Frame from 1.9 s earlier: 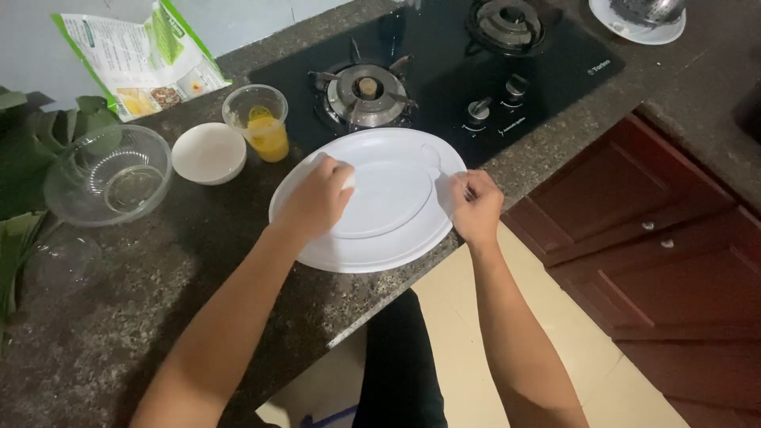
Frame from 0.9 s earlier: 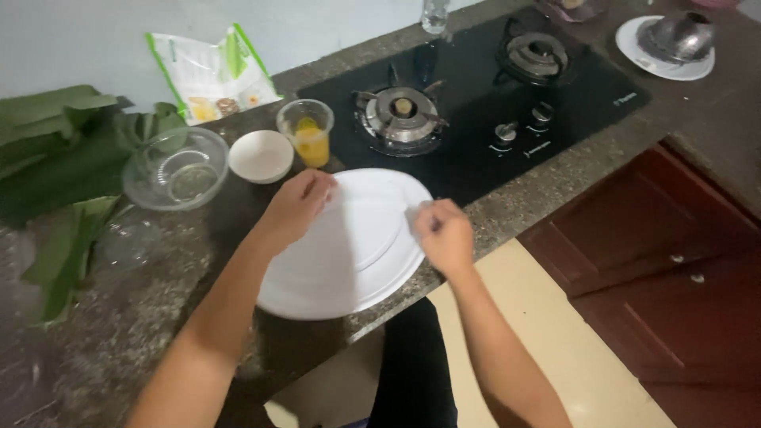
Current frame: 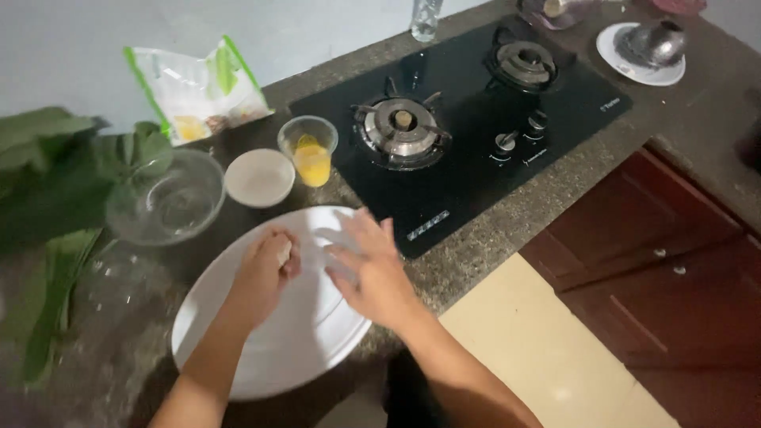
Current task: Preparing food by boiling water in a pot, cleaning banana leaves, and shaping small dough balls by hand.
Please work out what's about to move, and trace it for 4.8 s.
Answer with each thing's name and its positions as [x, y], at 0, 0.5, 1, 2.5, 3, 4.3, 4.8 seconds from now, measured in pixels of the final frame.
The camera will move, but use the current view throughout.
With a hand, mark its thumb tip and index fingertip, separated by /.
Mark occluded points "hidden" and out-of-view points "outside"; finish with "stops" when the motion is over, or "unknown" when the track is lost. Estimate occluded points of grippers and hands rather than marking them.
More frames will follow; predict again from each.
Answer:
left hand: [285, 245]/[297, 244] [324, 246]/[353, 249] [300, 278]/[331, 287] [297, 298]/[328, 300] [278, 259]/[303, 290] [348, 272]/[343, 272] [684, 280]/[666, 285]
right hand: [330, 272]/[327, 251] [334, 260]/[346, 276] [302, 301]/[303, 306] [306, 309]/[297, 308] [318, 317]/[312, 278] [476, 263]/[465, 242] outside

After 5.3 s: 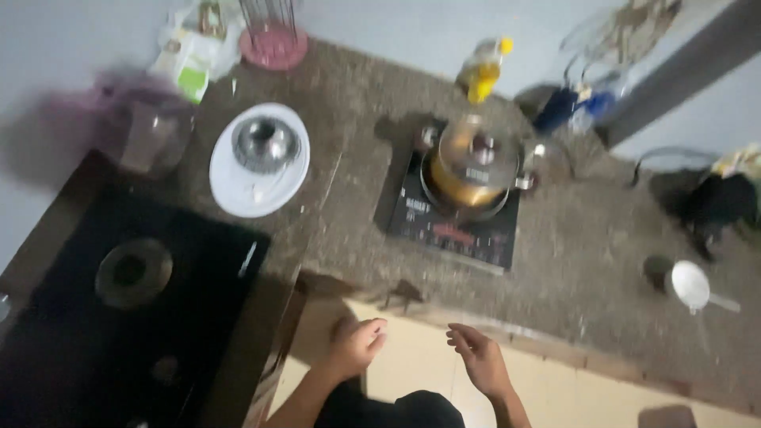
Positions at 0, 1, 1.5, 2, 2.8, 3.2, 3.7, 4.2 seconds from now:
glass pot lid: [480, 151] [482, 146] [517, 79] [553, 28] [598, 195] [565, 233] stops
left hand: [385, 334]/[385, 332] [384, 246]/[383, 248] [391, 238]/[392, 238] [390, 237]/[389, 239] [409, 135]/[406, 134] [409, 141]/[404, 137] [489, 162]/[484, 153] [416, 121]/[415, 115]
right hand: [455, 334]/[449, 328] [481, 146]/[486, 129] [526, 87]/[529, 71] [565, 38]/[580, 14] [606, 201]/[615, 187] [567, 236]/[576, 228] [570, 233]/[576, 220] [509, 252]/[511, 241]

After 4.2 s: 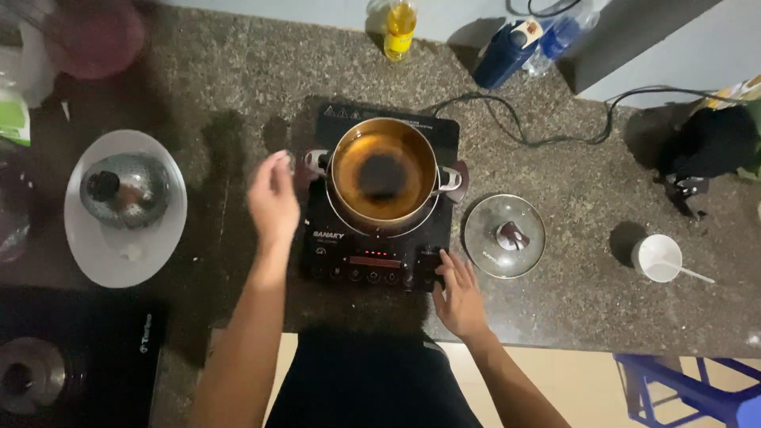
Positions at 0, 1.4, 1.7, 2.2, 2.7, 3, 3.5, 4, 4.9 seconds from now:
left hand: [283, 164]/[283, 153] [291, 272]/[294, 256] [288, 282]/[291, 266] [277, 301]/[286, 287] [279, 302]/[287, 292] [285, 295]/[295, 285] [290, 286]/[301, 278] [290, 281]/[299, 274] [274, 290]/[283, 283]
right hand: [438, 286]/[438, 274] [412, 311]/[420, 291] [386, 321]/[385, 301] [365, 328]/[361, 307] [358, 324]/[358, 301] [361, 324]/[360, 301] [375, 313]/[373, 292] [377, 315]/[376, 293] [377, 178]/[378, 153]

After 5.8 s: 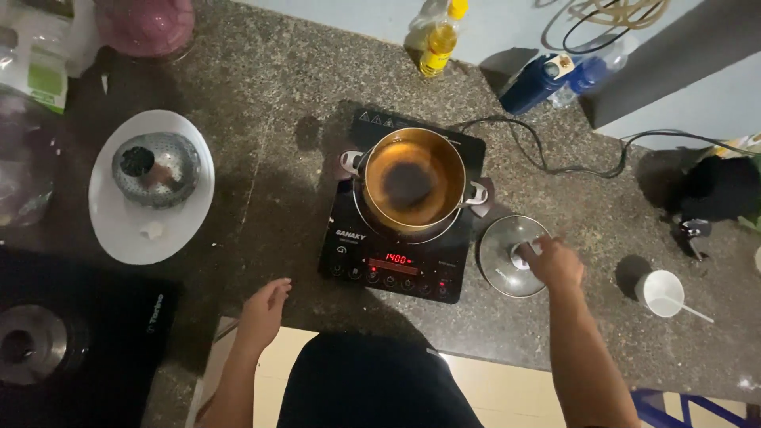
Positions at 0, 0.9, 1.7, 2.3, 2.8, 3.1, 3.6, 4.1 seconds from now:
glass pot lid: [517, 256] [563, 220] [415, 168] [433, 174] [408, 174] stops
small white dough piece: [152, 231] [152, 231] [152, 231] [150, 228] [160, 227] [152, 227] [159, 221] [123, 223]
left hand: [282, 290]/[289, 283] [273, 321]/[281, 314] [163, 275]/[159, 269] [161, 233]/[151, 228] [161, 230]/[163, 231] [154, 227]/[156, 230] [170, 228]/[163, 225] [122, 218]/[139, 223]
right hand: [521, 249]/[535, 248] [571, 218]/[590, 227] [408, 171]/[438, 157] [441, 175]/[457, 164] [419, 187]/[418, 186] [399, 237]/[399, 226] [355, 284]/[354, 278] [344, 296]/[342, 285]

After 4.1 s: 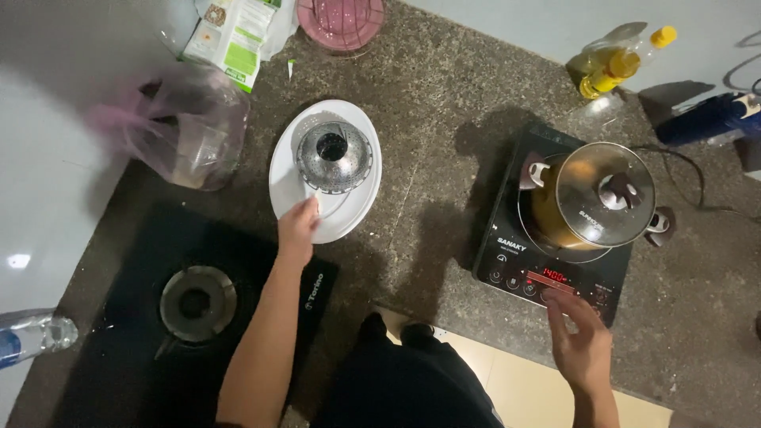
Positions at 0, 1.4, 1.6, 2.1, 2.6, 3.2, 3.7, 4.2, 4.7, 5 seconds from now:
small white dough piece: [316, 204] [435, 297] [425, 292] [350, 231] [308, 208] [306, 198] stops
left hand: [312, 199]/[319, 206] [433, 297]/[434, 298] [445, 299]/[439, 290] [348, 230]/[349, 236] [312, 208]/[308, 202] [348, 239]/[344, 241] [385, 261]/[383, 262] [316, 208]/[307, 197] [314, 186]/[306, 187] [328, 144]/[289, 146]
right hand: [552, 307]/[544, 295] [422, 303]/[427, 289] [421, 299]/[422, 290] [469, 289]/[458, 268] [478, 300]/[479, 290] [473, 299]/[475, 288] [515, 316]/[505, 313] [547, 383]/[541, 387] [536, 403]/[530, 406] [542, 410]/[534, 412]

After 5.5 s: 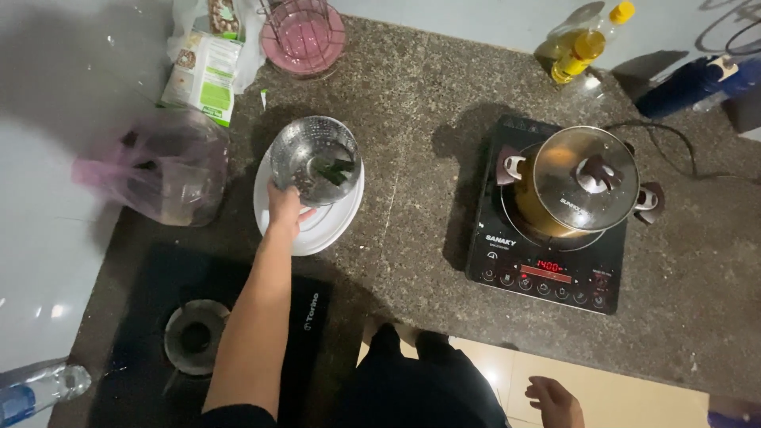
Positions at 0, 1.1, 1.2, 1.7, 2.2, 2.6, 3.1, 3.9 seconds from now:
folding metal steamer basket: [315, 160] [397, 206] [408, 216] [413, 217] [421, 218] [418, 219] [423, 210] [423, 210]
small banana leaf pieces: [333, 170] [333, 170] [333, 170] [424, 222] [424, 219] [440, 219] [449, 252] [416, 280]
left hand: [291, 192]/[275, 175] [356, 244]/[347, 233] [367, 251]/[356, 252] [373, 247]/[360, 249] [378, 288]/[368, 281] [388, 260]/[369, 260] [378, 245]/[357, 237] [183, 210]/[181, 220]
right hand: [536, 380]/[528, 383] [519, 334]/[514, 333] [517, 329]/[510, 326] [438, 230]/[436, 207] [429, 238]/[431, 214] [427, 237]/[439, 225] [444, 270]/[442, 259] [417, 298]/[415, 292]

